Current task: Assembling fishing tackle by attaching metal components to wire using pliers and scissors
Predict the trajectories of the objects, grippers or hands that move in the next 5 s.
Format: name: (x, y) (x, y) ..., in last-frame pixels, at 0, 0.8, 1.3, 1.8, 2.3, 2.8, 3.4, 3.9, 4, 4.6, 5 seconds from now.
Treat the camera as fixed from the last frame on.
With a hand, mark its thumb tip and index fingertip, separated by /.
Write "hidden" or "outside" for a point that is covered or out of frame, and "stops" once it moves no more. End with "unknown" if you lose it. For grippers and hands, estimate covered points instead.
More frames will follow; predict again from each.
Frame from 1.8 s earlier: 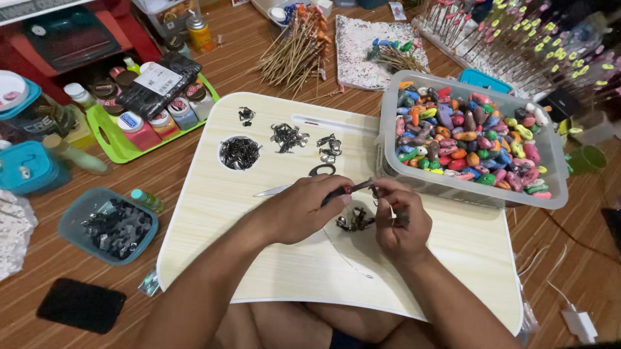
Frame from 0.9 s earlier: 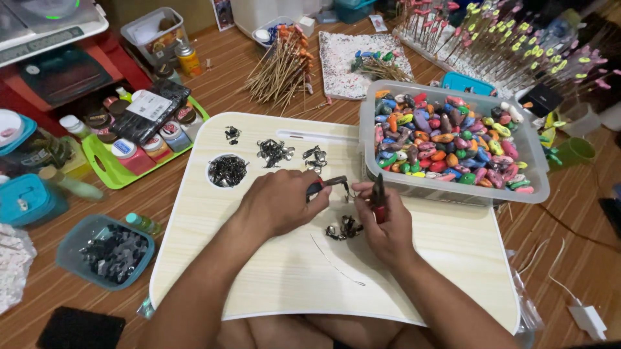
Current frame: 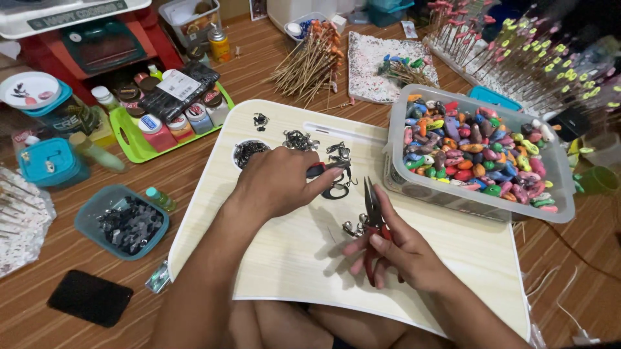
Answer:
red-handled needle-nose pliers: (376, 229) (364, 229) (369, 226) (377, 231) (369, 233) (371, 238) (374, 237) (379, 233) (376, 229) (409, 202) (404, 208)
black and red pliers: (318, 170) (327, 182) (332, 185) (337, 186) (329, 178) (324, 180) (327, 184) (331, 186) (329, 185) (325, 179) (333, 187)
fishing hook with spinner blade: (349, 176) (356, 186) (361, 191) (368, 189) (362, 184) (354, 186) (356, 192) (359, 196) (356, 191) (362, 190) (366, 196)
left hand: (335, 173)/(307, 177) (343, 185)/(318, 187) (349, 189)/(325, 193) (352, 191)/(337, 193) (346, 180)/(331, 179) (340, 182)/(322, 183) (344, 188)/(317, 189) (347, 190)/(324, 191) (344, 187)/(320, 193) (342, 175)/(320, 189) (349, 186)/(325, 200)
right hand: (374, 236)/(376, 183) (360, 241)/(368, 190) (370, 235)/(372, 191) (381, 232)/(373, 192) (365, 241)/(370, 192) (376, 241)/(369, 196) (381, 238)/(364, 196) (368, 255)/(365, 194) (373, 244)/(366, 193) (391, 212)/(387, 189) (371, 201)/(373, 194)

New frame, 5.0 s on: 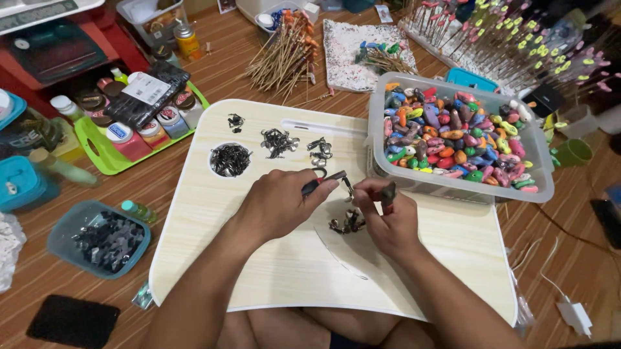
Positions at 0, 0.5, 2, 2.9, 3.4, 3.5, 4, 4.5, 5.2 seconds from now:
red-handled needle-nose pliers: (388, 198) (416, 177) (380, 197) (372, 207) (366, 210) (366, 210) (372, 206) (375, 209) (369, 203)
black and red pliers: (315, 184) (321, 184) (272, 182) stops
fishing hook with spinner blade: (349, 190) (366, 192) (339, 184) (336, 192) (330, 194) (330, 194) (333, 191) (337, 194) (326, 185)
left hand: (331, 182)/(309, 197) (328, 195)/(315, 178) (340, 195)/(349, 176) (335, 201)/(350, 185) (330, 201)/(344, 191) (330, 202)/(343, 191) (329, 199)/(342, 187) (336, 205)/(348, 190) (324, 191)/(338, 179)
right hand: (356, 194)/(356, 187) (382, 178)/(374, 190) (390, 213)/(375, 190) (377, 217)/(364, 206) (364, 222)/(361, 215) (364, 223)/(361, 219) (372, 217)/(364, 209) (371, 223)/(365, 215) (374, 218)/(364, 195)

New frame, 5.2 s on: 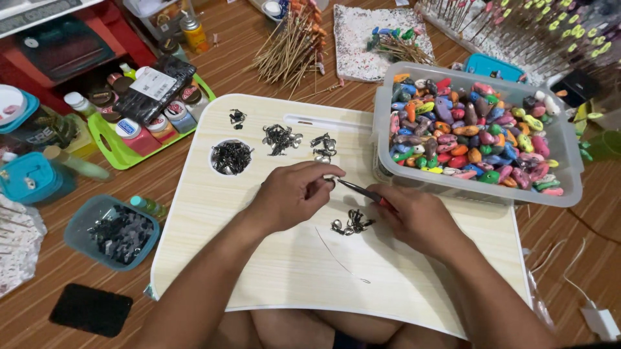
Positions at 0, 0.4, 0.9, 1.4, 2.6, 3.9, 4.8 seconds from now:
red-handled needle-nose pliers: (376, 198) (384, 188) (391, 189) (389, 194) (393, 196) (423, 190) (417, 208)
black and red pliers: (270, 179) (270, 179) (270, 179) (270, 179) (270, 179) (308, 190) (345, 200)
fishing hook with spinner blade: hidden hidden hidden hidden (367, 209) (386, 192) (380, 198)
left hand: (327, 186)/(342, 173) (324, 153)/(329, 134) (324, 171)/(325, 158) (352, 224)/(359, 216) (359, 207)/(360, 200) (311, 207)/(298, 184) (347, 207)/(345, 204)
right hand: (382, 213)/(371, 189) (387, 209)/(377, 191) (384, 210)/(384, 199) (382, 213)/(381, 203) (378, 216)/(379, 212) (396, 190)/(395, 191) (389, 199)/(391, 204)

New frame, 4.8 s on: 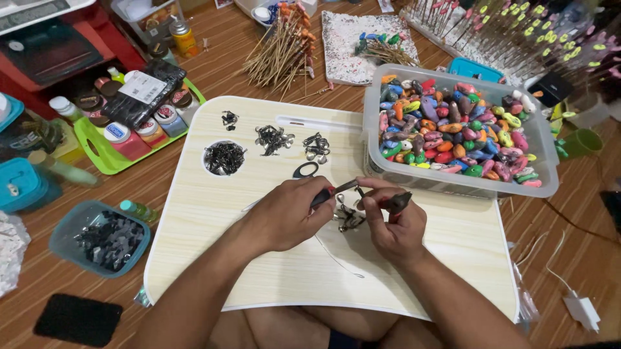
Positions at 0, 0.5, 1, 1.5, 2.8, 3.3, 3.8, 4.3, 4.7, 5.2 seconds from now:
red-handled needle-nose pliers: (396, 204) (405, 200) (399, 198) (400, 198) (337, 220) (348, 213) (359, 217) (359, 225) (372, 229) (364, 228)
black and red pliers: (325, 195) (332, 187) (324, 187) (325, 188) (286, 167) (300, 172) (310, 179) (301, 178) (298, 169) (299, 173)
fishing hook with spinner blade: (361, 195) (365, 191) (359, 191) (359, 191) (320, 170) (337, 172) (347, 176) (338, 175) (334, 176) (333, 181)
left hand: (329, 204)/(328, 203) (337, 193)/(327, 192) (331, 194)/(320, 192) (331, 196)/(320, 194) (296, 172)/(279, 168) (322, 174)/(293, 178) (328, 180)/(311, 183) (319, 177)/(299, 177) (314, 174)/(287, 167) (315, 179)/(290, 170)
right hand: (370, 195)/(372, 201) (372, 194)/(371, 203) (367, 195)/(368, 200) (365, 194)/(367, 197) (334, 233)/(332, 183) (347, 225)/(349, 175) (361, 224)/(354, 178) (350, 252)/(354, 182) (378, 238)/(356, 187) (372, 234)/(351, 189)

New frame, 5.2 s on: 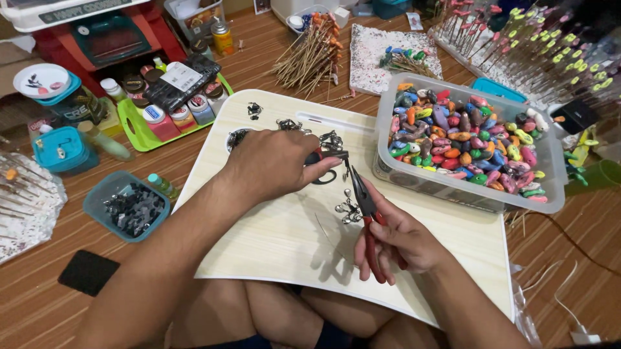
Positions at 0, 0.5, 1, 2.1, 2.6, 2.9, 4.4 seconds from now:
red-handled needle-nose pliers: (371, 217) (370, 216) (370, 217) (373, 213) (401, 201) (384, 210) (385, 205)
black and red pliers: (316, 156) (316, 157) (317, 158) (320, 162) (311, 172) (314, 177) (320, 173)
fishing hook with spinner blade: (346, 169) (344, 170) (344, 173) (347, 173) (339, 189) (341, 196) (347, 189)
left hand: (330, 163)/(308, 155) (329, 164)/(309, 153) (327, 165)/(307, 155) (332, 168)/(309, 163) (326, 180)/(308, 172) (327, 188)/(308, 181) (333, 178)/(313, 180)
right hand: (377, 224)/(363, 180) (375, 223)/(358, 179) (372, 224)/(357, 179) (368, 233)/(360, 176) (407, 215)/(393, 190) (398, 220)/(378, 201) (390, 221)/(374, 190)

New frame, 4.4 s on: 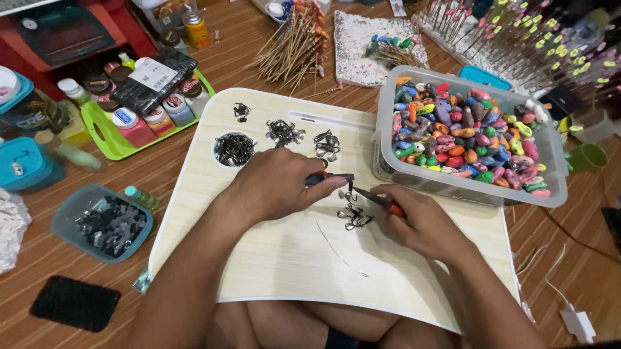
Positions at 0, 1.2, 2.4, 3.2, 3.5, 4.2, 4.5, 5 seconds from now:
red-handled needle-nose pliers: (386, 204) (427, 174) (408, 180) (397, 199) (395, 200) (385, 206) (382, 208) (392, 200)
black and red pliers: (320, 178) (333, 188) hidden hidden hidden hidden hidden hidden
fishing hook with spinner blade: (348, 191) (373, 190) (360, 173) (358, 181) (357, 183) (354, 190) (353, 190) (350, 174)
left hand: (337, 183)/(313, 184) (339, 195)/(321, 183) (353, 185)/(365, 163) (353, 190)/(367, 172) (352, 190)/(369, 173) (348, 197)/(366, 185) (350, 195)/(365, 184) (343, 185)/(359, 173)
right hand: (392, 220)/(373, 190) (397, 181)/(392, 186) (401, 198)/(394, 168) (399, 211)/(386, 188) (398, 213)/(386, 193) (382, 217)/(379, 201) (379, 221)/(377, 210) (393, 213)/(384, 191)

